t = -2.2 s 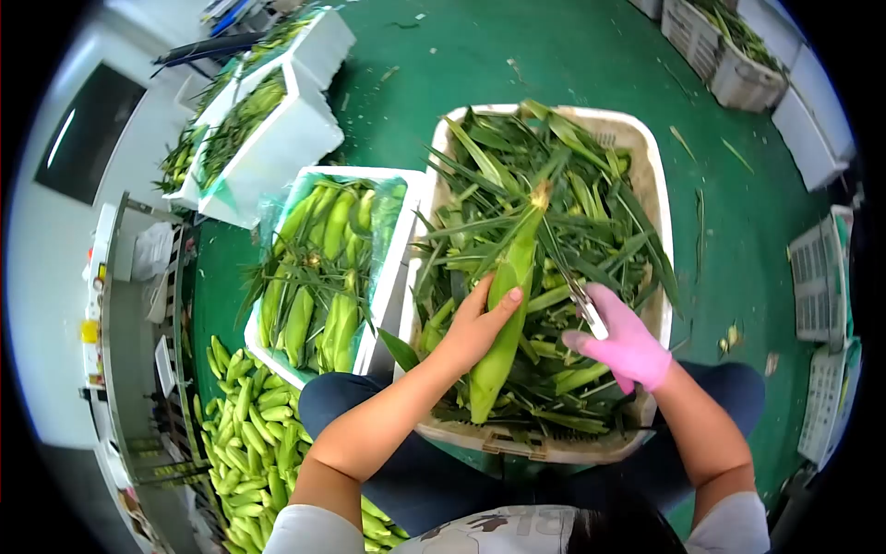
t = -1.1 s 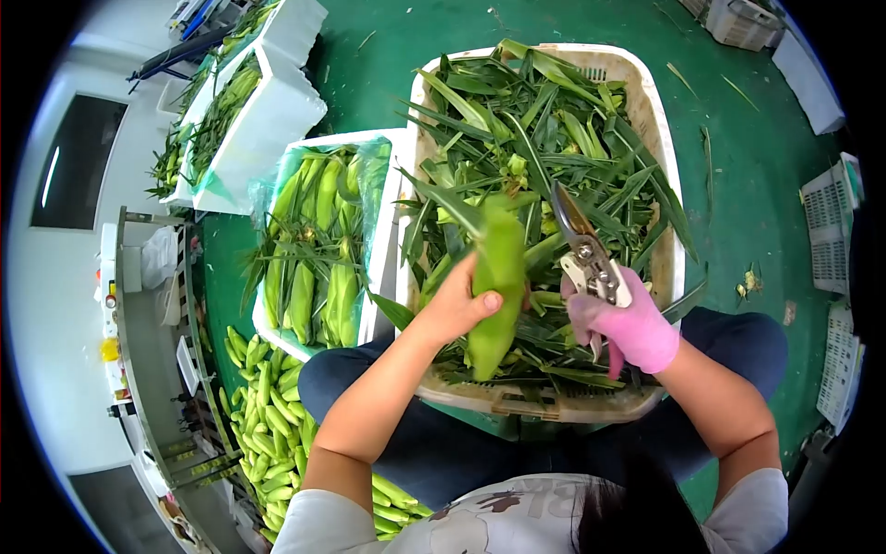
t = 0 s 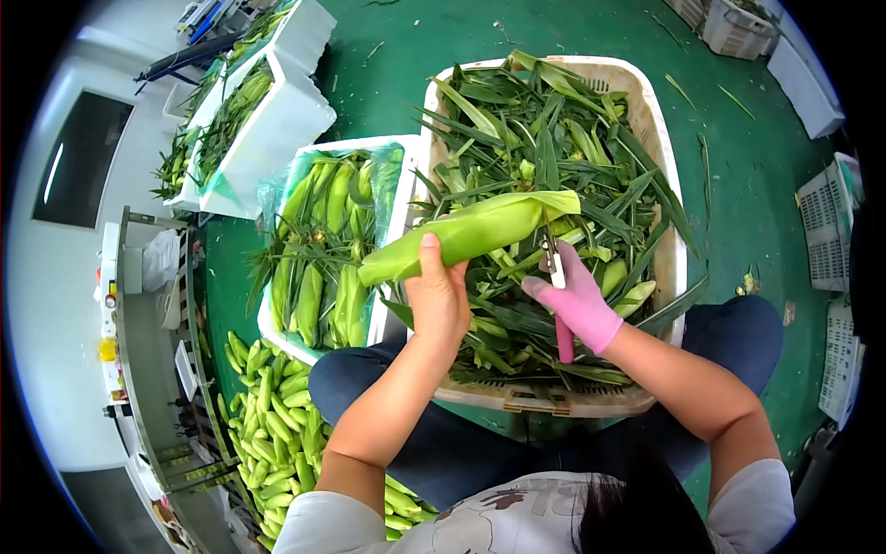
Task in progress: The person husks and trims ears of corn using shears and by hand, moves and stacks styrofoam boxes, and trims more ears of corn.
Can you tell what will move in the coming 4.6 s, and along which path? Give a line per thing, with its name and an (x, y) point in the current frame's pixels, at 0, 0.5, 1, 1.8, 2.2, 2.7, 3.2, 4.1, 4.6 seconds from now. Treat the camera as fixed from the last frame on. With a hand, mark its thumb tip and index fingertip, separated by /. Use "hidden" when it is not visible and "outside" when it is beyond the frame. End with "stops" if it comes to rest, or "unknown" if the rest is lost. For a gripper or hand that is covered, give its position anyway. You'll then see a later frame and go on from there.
pruning shears: (552, 259) (544, 293) (541, 328) (535, 314) (531, 323) (520, 291) (528, 279) (564, 269) (566, 286)
green ear of corn: (457, 238) (387, 287) (450, 265) (292, 455) hidden hidden hidden hidden hidden
green ear of corn: (309, 299) (309, 299) (309, 299) (309, 299) (309, 299) (310, 290) (371, 232) (477, 255) (473, 235)
left hand: (427, 235)/(435, 223) (362, 242)/(390, 223) (417, 241)/(470, 234) (263, 455)/(279, 427) (244, 504)/(243, 491) (319, 305)/(298, 297) (359, 240)/(369, 194) (503, 285)/(487, 237) (504, 267)/(475, 209)
right hand: (529, 284)/(543, 251) (570, 336)/(529, 327) (545, 337)/(532, 329) (543, 280)/(526, 289) (538, 300)/(524, 308) (527, 287)/(511, 294) (534, 351)/(512, 266) (554, 309)/(539, 279) (564, 330)/(541, 294)

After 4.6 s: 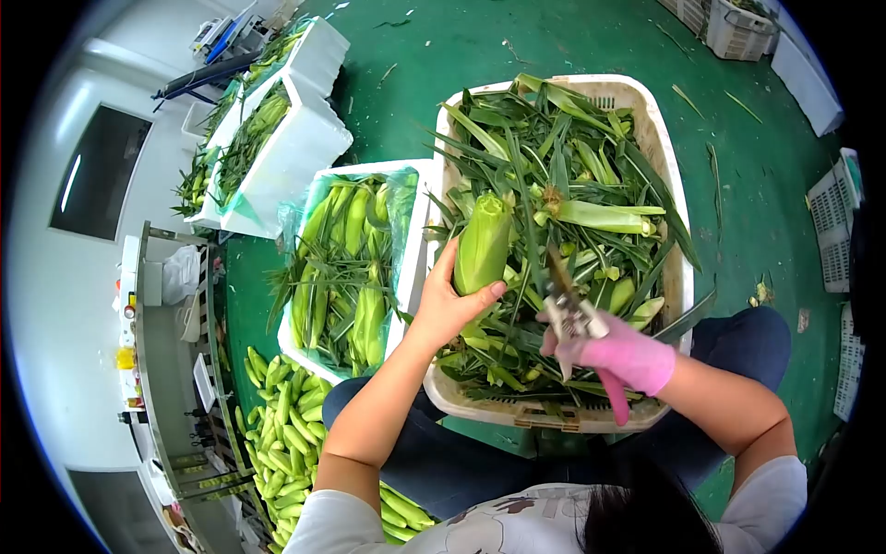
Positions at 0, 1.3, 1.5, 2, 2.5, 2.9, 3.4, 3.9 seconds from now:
pruning shears: (568, 307) (561, 273) (576, 266) (574, 270) (614, 197) (592, 227) (577, 243) (563, 265)
green ear of corn: (480, 260) (470, 256) (512, 263) (498, 310) (488, 331) (255, 431) hidden hidden
green ear of corn: hidden hidden hidden (369, 323) (369, 323) (369, 323) (369, 323) (287, 277)
left hand: (509, 291)/(483, 235) (485, 267)/(472, 245) (518, 302)/(484, 253) (506, 309)/(495, 280) (467, 321)/(518, 329) (243, 430)/(256, 421) (364, 319)/(357, 321) (275, 259)/(294, 248)
right hand: (564, 350)/(545, 316) (542, 323)/(558, 259) (571, 314)/(578, 242) (566, 295)/(568, 286) (589, 225)/(588, 211) (581, 242)/(582, 229) (564, 276)/(565, 245) (550, 319)/(542, 259)

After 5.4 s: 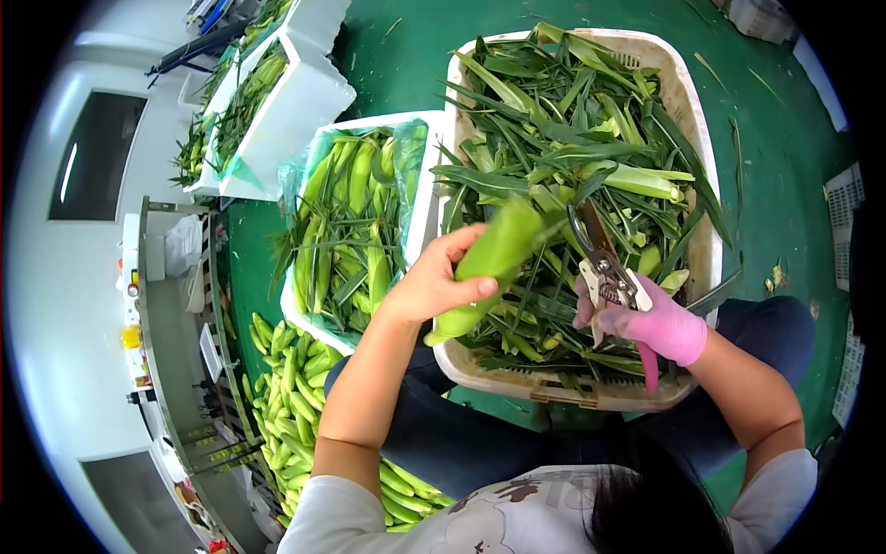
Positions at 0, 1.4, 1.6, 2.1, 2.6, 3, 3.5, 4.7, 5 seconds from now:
pruning shears: (604, 269) (569, 282) (618, 248) (596, 273) (585, 267) (614, 245) (614, 286) (631, 232) (624, 256)
green ear of corn: (485, 270) (384, 288) (329, 324) hidden hidden hidden hidden hidden hidden
green ear of corn: (378, 274) (378, 274) (378, 274) (378, 274) (468, 209) (549, 237) (532, 267) (563, 222) (543, 269)
left hand: (498, 282)/(506, 235) (368, 223)/(408, 213) (320, 277)/(344, 264) (348, 297)/(346, 289) (476, 273)/(437, 212) (530, 288)/(526, 218) (519, 303)/(530, 238) (561, 278)/(534, 209) (553, 306)/(548, 243)
right hand: (600, 325)/(581, 293) (577, 320)/(553, 318) (636, 235)/(604, 239) (609, 261)/(581, 276) (573, 322)/(585, 248) (609, 290)/(607, 249) (609, 335)/(596, 293) (629, 273)/(639, 195) (619, 279)/(622, 246)

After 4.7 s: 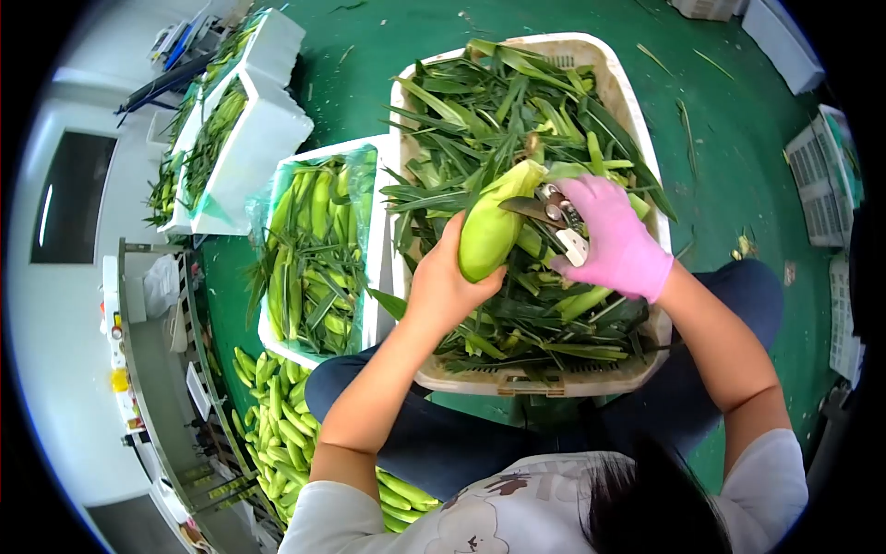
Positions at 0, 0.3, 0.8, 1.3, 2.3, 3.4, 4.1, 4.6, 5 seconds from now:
pruning shears: (556, 220) (556, 244) (585, 161) (483, 278) (486, 317) (502, 271) (507, 292) (575, 245) (535, 275)
green ear of corn: (494, 222) (481, 268) (460, 268) (387, 287) (330, 294) hidden hidden hidden hidden
green ear of corn: hidden hidden hidden (276, 289) (276, 289) (276, 289) (310, 258) (512, 242) (442, 252)
left hand: (498, 273)/(466, 213) (491, 299)/(485, 243) (442, 254)/(484, 234) (375, 267)/(415, 245) (388, 303)/(338, 274) (251, 334)/(257, 327) (319, 258)/(313, 233) (489, 288)/(480, 220) (469, 271)/(440, 212)
right hand: (561, 259)/(559, 185) (555, 266)/(555, 236) (564, 199)/(549, 174) (464, 303)/(470, 285) (485, 358)/(487, 321) (501, 275)/(500, 275) (500, 337)/(490, 273) (570, 289)/(573, 222) (532, 312)/(512, 298)

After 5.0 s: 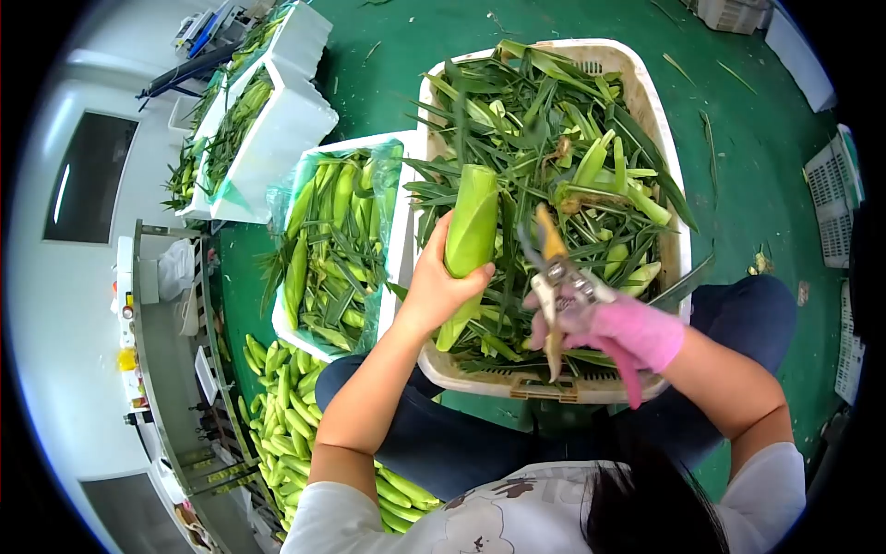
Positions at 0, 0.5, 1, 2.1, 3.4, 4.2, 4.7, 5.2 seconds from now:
pruning shears: (561, 277) (576, 247) (578, 255) (547, 275) (533, 130) hidden hidden hidden
green ear of corn: (468, 249) (509, 255) (519, 256) (449, 225) (289, 385) hidden hidden hidden
green ear of corn: (295, 278) (295, 278) (295, 278) (295, 278) (295, 278) (301, 282) (287, 267) (433, 238)
left hand: (493, 269)/(467, 209) (530, 274)/(509, 224) (534, 282)/(517, 226) (475, 239)/(473, 216) (273, 389)/(312, 376) (309, 284)/(288, 279) (266, 277)/(269, 253) (361, 191)/(409, 173)
right hand: (556, 313)/(535, 299) (561, 282)/(547, 266) (565, 293)/(552, 278) (531, 318)/(547, 261) (547, 150)/(553, 130) (471, 260)/(489, 215) (447, 293)/(450, 252) (491, 263)/(489, 234)

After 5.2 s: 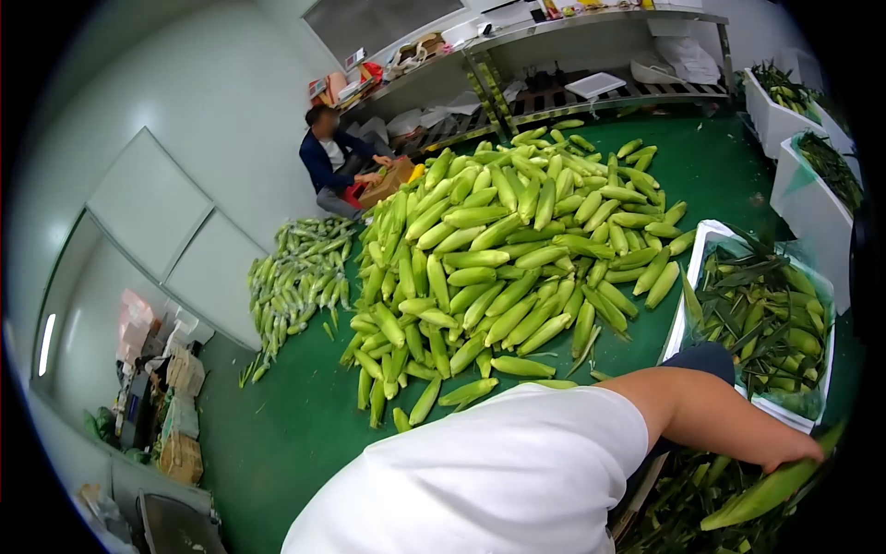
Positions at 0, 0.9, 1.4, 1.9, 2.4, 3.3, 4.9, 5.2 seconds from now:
green ear of corn: (770, 486) (762, 529) (754, 534) (739, 528) (748, 535) outside (603, 200) hidden

